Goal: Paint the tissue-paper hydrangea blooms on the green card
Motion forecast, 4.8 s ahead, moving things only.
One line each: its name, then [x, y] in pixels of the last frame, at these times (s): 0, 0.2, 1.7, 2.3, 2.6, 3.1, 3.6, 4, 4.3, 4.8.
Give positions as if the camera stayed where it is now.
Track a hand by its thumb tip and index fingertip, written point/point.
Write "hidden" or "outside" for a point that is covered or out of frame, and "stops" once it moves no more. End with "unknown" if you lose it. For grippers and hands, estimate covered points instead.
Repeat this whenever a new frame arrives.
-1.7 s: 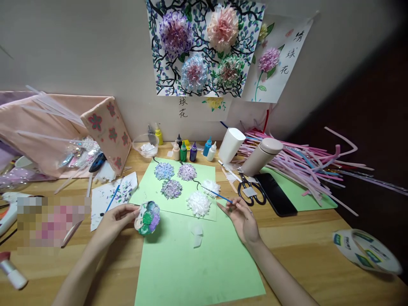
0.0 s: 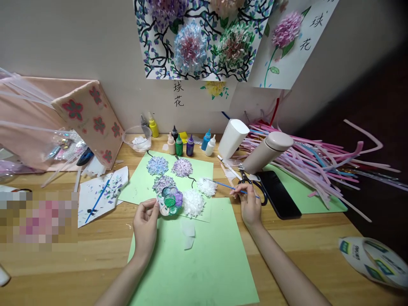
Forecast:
thin blue paintbrush: [232, 188] [227, 191] [231, 195] [200, 218] [198, 217] [198, 215] [198, 215] [204, 210] [210, 209] [229, 194]
right hand: [249, 186]/[237, 192] [243, 188]/[232, 195] [241, 200]/[229, 200] [209, 226]/[198, 221] [209, 225]/[197, 219] [208, 224]/[195, 218] [210, 224]/[196, 218] [215, 218]/[202, 212] [224, 216]/[210, 211] [243, 196]/[233, 199]

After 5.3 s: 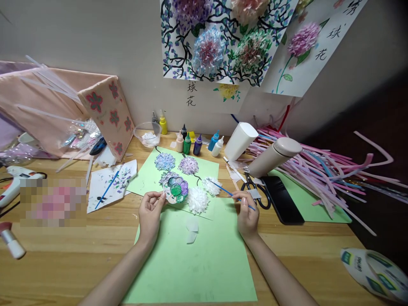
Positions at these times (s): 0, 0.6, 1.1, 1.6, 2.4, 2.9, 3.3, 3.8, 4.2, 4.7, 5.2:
flower-shaped paint palette: [176, 190] [176, 191] [176, 190] [175, 190] [180, 191] [216, 171] [222, 167] [218, 166] stops
thin blue paintbrush: [231, 195] [231, 195] [230, 195] [237, 195] [246, 192] [257, 182] [267, 193] [259, 190] [248, 173] [243, 175] [240, 177]
left hand: [167, 194]/[160, 196] [166, 194]/[160, 196] [166, 194]/[160, 196] [166, 193]/[161, 194] [170, 196]/[162, 193] [214, 166]/[205, 165] [218, 154]/[216, 157] [216, 169]/[217, 171] [197, 220]/[195, 233] [195, 211]/[191, 220] [197, 208]/[189, 216]
right hand: [244, 198]/[233, 200] [244, 200]/[232, 201] [244, 200]/[232, 200] [250, 201]/[238, 201] [250, 194]/[239, 191] [266, 193]/[256, 189] [277, 201]/[268, 200] [266, 194]/[253, 190] [255, 173]/[246, 176] [249, 175]/[241, 177] [245, 176]/[239, 177]

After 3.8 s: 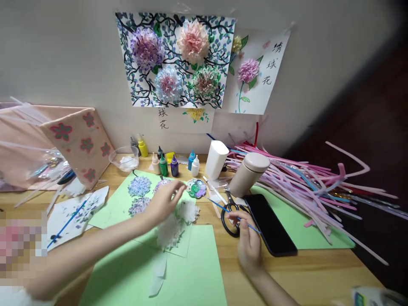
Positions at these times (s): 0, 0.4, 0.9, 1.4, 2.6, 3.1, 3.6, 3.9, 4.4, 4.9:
thin blue paintbrush: [235, 215] [222, 195] [217, 197] [213, 199] [208, 202] [209, 203] [219, 201] [219, 199] [217, 200] [218, 202]
left hand: [185, 192]/[187, 194] [160, 261]/[153, 280] [161, 247]/[152, 261] [163, 243]/[150, 255] [163, 246]/[149, 250] stops
right hand: [241, 219]/[229, 215] [228, 195]/[221, 198] [222, 196]/[216, 200] [217, 198]/[214, 199] [213, 199]/[210, 201] [212, 201]/[210, 203] [222, 199]/[216, 200] [223, 197]/[217, 200] [222, 197]/[216, 202] [223, 200]/[215, 204]

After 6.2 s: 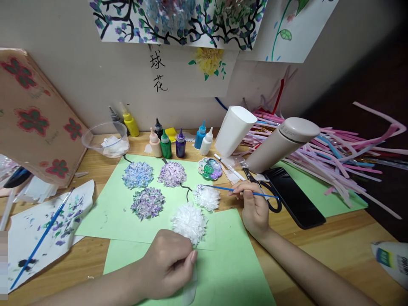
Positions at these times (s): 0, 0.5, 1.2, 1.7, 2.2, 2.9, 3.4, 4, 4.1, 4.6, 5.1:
thin blue paintbrush: [240, 191] [237, 191] [247, 185] [248, 184] [246, 183] [246, 184] [242, 181] [239, 179] stops
right hand: [247, 191]/[235, 194] [243, 190]/[231, 194] [254, 188]/[241, 189] [251, 184]/[240, 190] [250, 182]/[238, 187] [249, 182]/[237, 187] [244, 181]/[232, 182] [242, 180]/[229, 181] [242, 179]/[229, 179] [240, 179]/[227, 179] [239, 179]/[225, 178]

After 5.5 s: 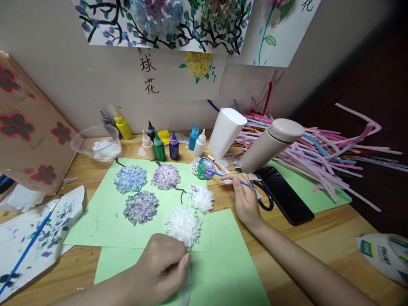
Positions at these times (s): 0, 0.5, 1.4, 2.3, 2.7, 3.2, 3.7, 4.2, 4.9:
thin blue paintbrush: [231, 179] [233, 179] [231, 183] [232, 185] [242, 178] [242, 179] [236, 182] [235, 183] [241, 185]
right hand: [234, 179]/[221, 180] [239, 180]/[224, 181] [238, 179]/[231, 183] [242, 180]/[233, 185] [252, 177]/[237, 182] [251, 177]/[237, 184] [251, 178]/[237, 186] [245, 179]/[234, 185] [252, 181]/[239, 188]

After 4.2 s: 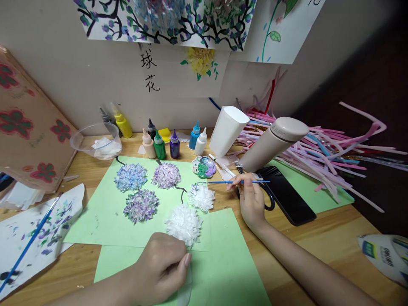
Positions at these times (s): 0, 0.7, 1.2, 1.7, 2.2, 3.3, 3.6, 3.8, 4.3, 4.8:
thin blue paintbrush: [236, 182] [243, 184] [240, 185] [237, 182] [239, 181] [244, 175] stops
right hand: [247, 178]/[235, 185] [254, 181]/[241, 188] [252, 178]/[241, 186] [248, 175]/[238, 183] [251, 174]/[240, 182] [254, 174]/[241, 178] [251, 174]/[238, 181] stops

